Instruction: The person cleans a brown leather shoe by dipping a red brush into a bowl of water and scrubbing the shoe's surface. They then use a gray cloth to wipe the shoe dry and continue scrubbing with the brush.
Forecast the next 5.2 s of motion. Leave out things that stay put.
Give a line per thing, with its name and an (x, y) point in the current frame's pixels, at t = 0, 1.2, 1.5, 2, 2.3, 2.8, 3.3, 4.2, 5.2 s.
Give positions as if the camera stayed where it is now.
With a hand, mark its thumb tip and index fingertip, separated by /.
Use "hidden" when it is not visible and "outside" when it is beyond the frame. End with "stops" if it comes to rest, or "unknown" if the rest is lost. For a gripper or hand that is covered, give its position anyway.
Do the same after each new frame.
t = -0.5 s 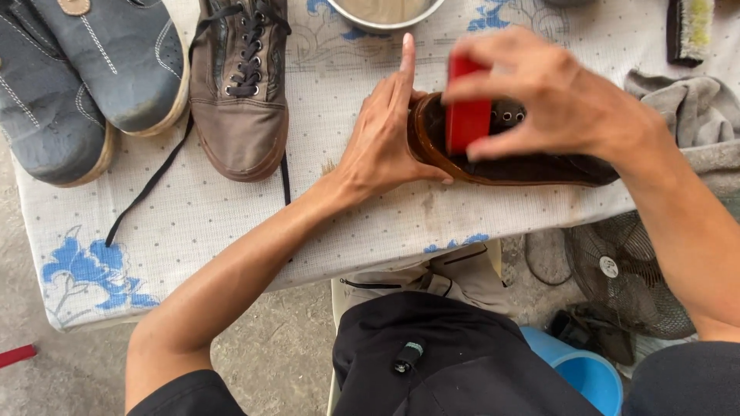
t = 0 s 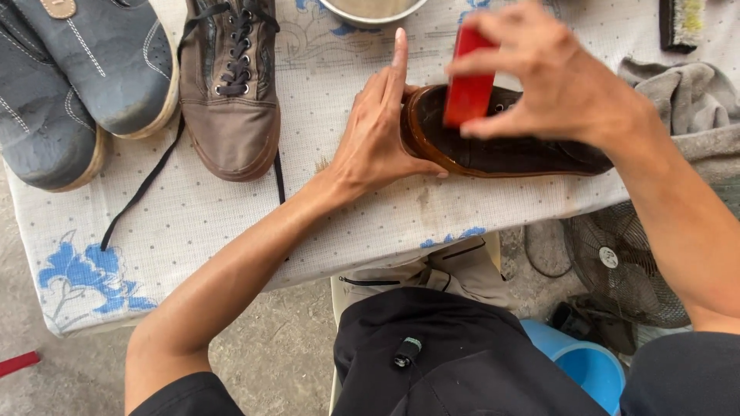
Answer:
red shoe brush: (469, 76) (473, 122) (481, 119) (491, 126) (479, 140) (512, 170) (445, 126) (478, 129) (467, 75)
left hand: (454, 172)/(393, 37) (446, 171)/(432, 79) (445, 172)/(434, 82) (445, 171)/(432, 81) (446, 170)/(432, 80) (445, 170)/(433, 79) (440, 169)/(422, 90) (448, 166)/(404, 38) (447, 166)/(401, 36)
right hand: (468, 140)/(446, 79) (506, 171)/(444, 88) (509, 173)/(453, 89) (511, 188)/(462, 106) (511, 186)/(450, 105) (546, 203)/(469, 139) (479, 169)/(420, 94) (497, 168)/(454, 81) (450, 84)/(478, 66)

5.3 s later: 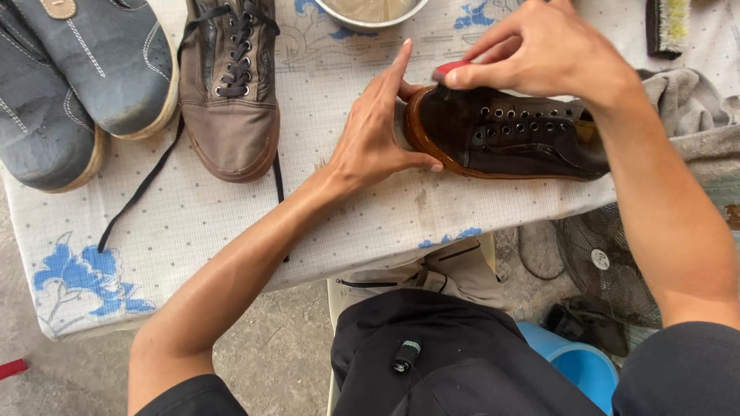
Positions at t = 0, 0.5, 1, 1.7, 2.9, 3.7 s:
red shoe brush: (456, 73) (449, 79) (467, 101) (470, 114) (470, 106) (501, 65)
left hand: (443, 168)/(400, 39) (444, 169)/(402, 40) (444, 166)/(406, 42) (445, 167)/(411, 45) (445, 169)/(410, 44) (444, 174)/(428, 67)
right hand: (445, 80)/(464, 67) (445, 101)/(442, 62) (462, 149)/(455, 69) (479, 161)/(452, 89) (476, 152)/(444, 83) (500, 127)/(492, 49)

